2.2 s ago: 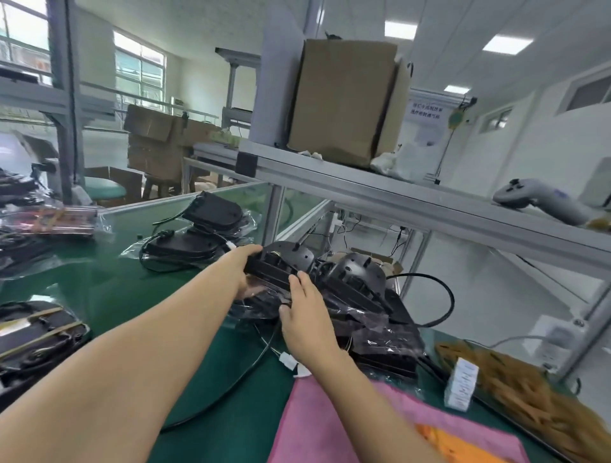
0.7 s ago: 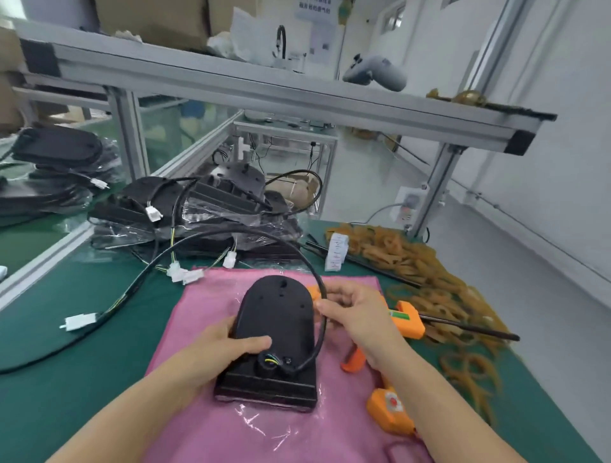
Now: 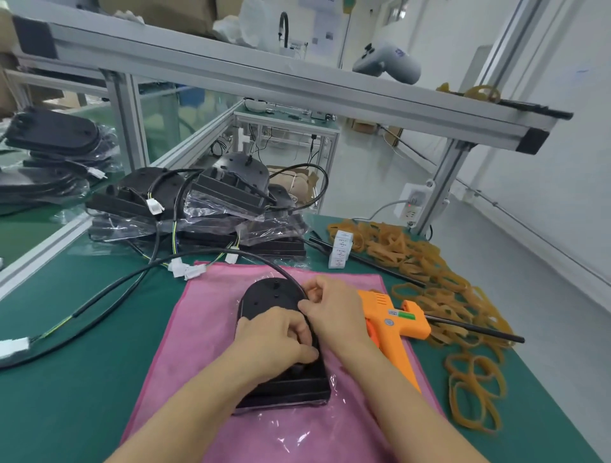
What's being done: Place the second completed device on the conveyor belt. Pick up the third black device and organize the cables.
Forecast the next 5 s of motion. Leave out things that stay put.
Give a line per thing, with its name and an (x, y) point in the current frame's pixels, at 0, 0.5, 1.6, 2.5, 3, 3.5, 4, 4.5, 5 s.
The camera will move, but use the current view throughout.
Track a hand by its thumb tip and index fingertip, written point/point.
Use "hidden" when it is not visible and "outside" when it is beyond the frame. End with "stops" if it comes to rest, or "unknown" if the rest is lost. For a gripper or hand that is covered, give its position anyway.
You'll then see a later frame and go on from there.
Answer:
black device with cable: (279, 342) (279, 341) (281, 334) (276, 336) (278, 334) (275, 334) (274, 336) (272, 334) (274, 330)
left hand: (318, 349)/(305, 351) (299, 381)/(313, 356) (313, 351)/(306, 361) (168, 265)/(181, 257) (219, 327)/(218, 324) (266, 277)/(274, 273) (274, 268)/(275, 269) (252, 284)/(269, 274) (223, 359)/(247, 342)
right hand: (303, 301)/(300, 290) (307, 320)/(309, 310) (301, 301)/(301, 291) (298, 276)/(285, 268) (197, 419)/(192, 347) (302, 348)/(281, 350) (286, 352)/(268, 335) (285, 360)/(271, 340) (283, 381)/(270, 339)

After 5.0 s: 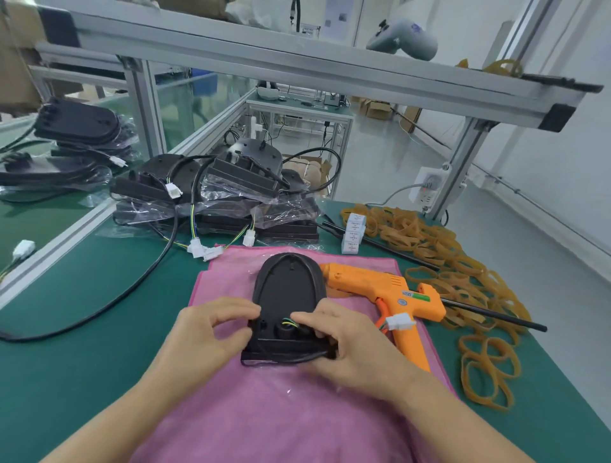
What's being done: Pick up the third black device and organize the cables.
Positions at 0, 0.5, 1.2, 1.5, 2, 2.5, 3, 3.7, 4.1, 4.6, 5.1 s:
black device with cable: (288, 308) (293, 309) (287, 308) (290, 316) (290, 329) stops
roll of white labels: (353, 233) (353, 233) (353, 233) (353, 233) (353, 233) (353, 233) (353, 224) (354, 223) (353, 228) (359, 218) (346, 224)
small white label: hidden hidden hidden hidden hidden hidden hidden hidden (353, 215) (332, 226) (294, 277)
left hand: (241, 333)/(263, 316) (278, 332)/(276, 336) (265, 345)/(289, 325) (259, 337)/(266, 347) (318, 282)/(329, 272) (347, 280)/(356, 271) (353, 240)/(353, 219) (351, 231)/(356, 221) (349, 232)/(347, 216) (320, 215)/(324, 208) (270, 274)/(276, 256)
right hand: (298, 354)/(285, 315) (324, 363)/(319, 366) (322, 288)/(310, 283) (320, 293)/(310, 282) (325, 306)/(316, 298) (351, 219)/(350, 225) (356, 207)/(352, 213) (353, 228)/(351, 212) (359, 221)/(355, 219) (329, 234)/(333, 239) (294, 277)/(296, 281)

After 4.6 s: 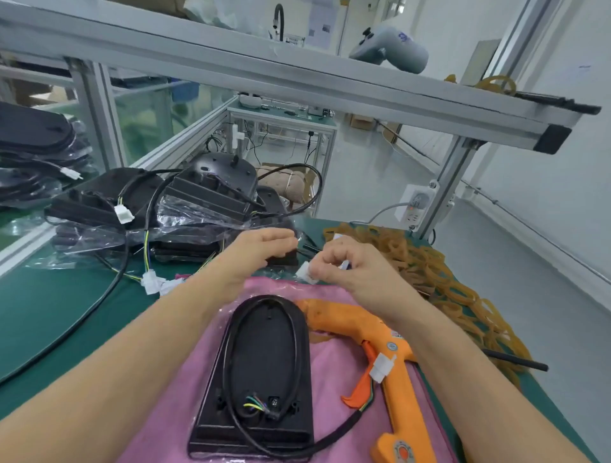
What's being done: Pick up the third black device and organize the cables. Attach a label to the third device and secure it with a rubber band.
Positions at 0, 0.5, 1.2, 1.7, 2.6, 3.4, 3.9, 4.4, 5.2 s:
black device with cable: (258, 377) (261, 377) (258, 377) (263, 370) (263, 363) (259, 374) (260, 374) (270, 360) (268, 372)
roll of white labels: (341, 250) (326, 256) (321, 264) (331, 258) stops
small white label: (306, 273) (251, 332) (271, 334) stops
tan rubber band: hidden hidden hidden hidden (386, 256) (344, 282) (305, 342) (320, 296) (308, 304)
left hand: (296, 245)/(302, 236) (238, 314)/(246, 290) (260, 331)/(254, 299) (253, 326)/(262, 300) (254, 324)/(259, 300) (242, 275)/(249, 272) (262, 321)/(257, 318) (271, 315)/(271, 260) (310, 256)/(314, 241)
right hand: (306, 272)/(310, 280) (265, 320)/(268, 325) (315, 277)/(325, 271) (383, 259)/(379, 250) (381, 258)/(377, 256) (321, 275)/(319, 254) (271, 345)/(292, 346) (286, 315)/(306, 258) (276, 327)/(288, 307)

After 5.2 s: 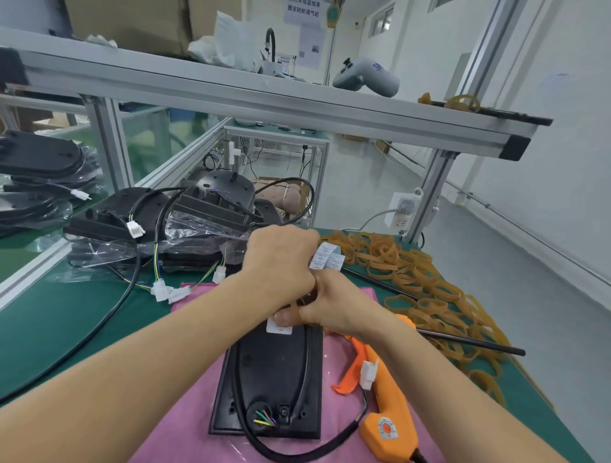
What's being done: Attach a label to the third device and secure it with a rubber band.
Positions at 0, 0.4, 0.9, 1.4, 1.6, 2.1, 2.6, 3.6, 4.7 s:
black device with cable: (270, 361) (270, 358) (270, 357) (271, 350) (264, 344) (265, 345) (269, 349) (272, 352) (256, 379)
tan rubber band: (304, 301) (249, 305) (250, 315) (262, 311) (271, 305) (272, 306) (278, 311) (269, 319) (269, 319)
tan rubber band: hidden hidden hidden hidden hidden hidden hidden (410, 287) (310, 327)
left hand: (304, 258)/(307, 245) (196, 298)/(201, 284) (249, 320)/(272, 320) (276, 345)/(264, 311) (260, 335)/(257, 310) (257, 342)/(260, 314) (261, 345)/(263, 316) (276, 340)/(268, 315) (297, 294)/(313, 290)
right hand: (276, 321)/(286, 304) (275, 324)/(271, 287) (271, 318)/(272, 287) (277, 296)/(278, 275) (319, 308)/(306, 294) (315, 306)/(316, 305) (336, 331)/(333, 333) (404, 289)/(414, 289) (284, 342)/(273, 358)

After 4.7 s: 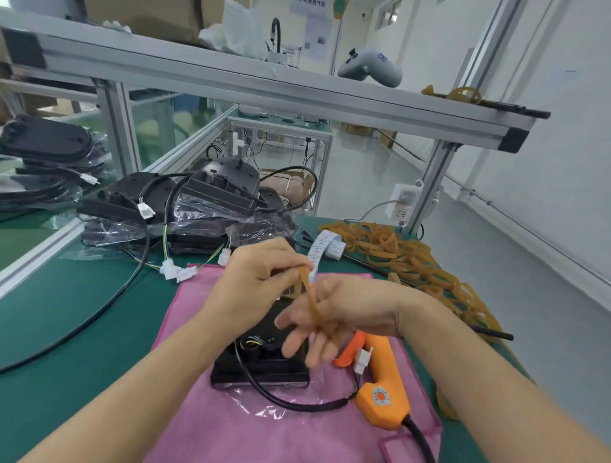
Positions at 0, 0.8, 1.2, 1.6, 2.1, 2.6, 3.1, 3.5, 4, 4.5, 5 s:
black device with cable: (261, 346) (265, 333) (265, 333) (268, 334) (264, 331) (262, 297) (265, 292) (262, 284) (268, 270) (281, 245) (290, 239)
tan rubber band: (311, 301) (330, 360) (309, 314) (315, 336) (314, 343) (314, 320) (316, 318) (309, 322) (300, 305) (303, 280) (282, 276)
left hand: (299, 271)/(315, 267) (253, 335)/(235, 356) (258, 342)/(242, 340) (269, 361)/(262, 345) (262, 381)/(252, 339) (246, 343)/(261, 314) (252, 325)/(254, 290) (270, 343)/(250, 282) (269, 300)/(249, 270) (279, 303)/(279, 298) (245, 298)/(257, 280)
right hand: (287, 314)/(276, 328) (325, 346)/(321, 374) (291, 327)/(293, 319) (287, 332)/(306, 347) (285, 348)/(288, 346) (282, 318)/(269, 307) (280, 308)/(263, 304) (274, 310)/(258, 303) (266, 303)/(256, 296) (271, 295)/(270, 291) (268, 266)/(267, 264)

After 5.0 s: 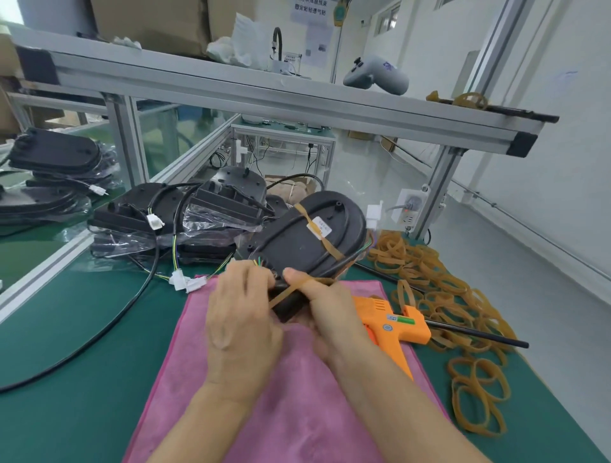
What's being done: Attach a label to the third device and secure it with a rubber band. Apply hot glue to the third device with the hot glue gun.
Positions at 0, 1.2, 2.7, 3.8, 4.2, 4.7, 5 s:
black device with cable: (301, 248) (296, 306) (259, 340) (261, 322) stops
tan rubber band: (294, 287) (287, 297) (271, 323) stops
orange hot glue gun: (385, 326) (385, 326) (384, 326) (392, 278) (367, 276) stops
left hand: (257, 309)/(268, 291) (244, 329)/(251, 325) (261, 316)/(259, 319) (250, 296)/(252, 292) (250, 292)/(254, 294) (252, 298)/(255, 295) (254, 296)/(263, 294)
right hand: (279, 276)/(278, 274) (317, 306)/(310, 308) (371, 353)/(410, 359) (391, 299)/(394, 296) (358, 306)/(341, 305) (351, 300)/(335, 299) (356, 303)/(340, 300)

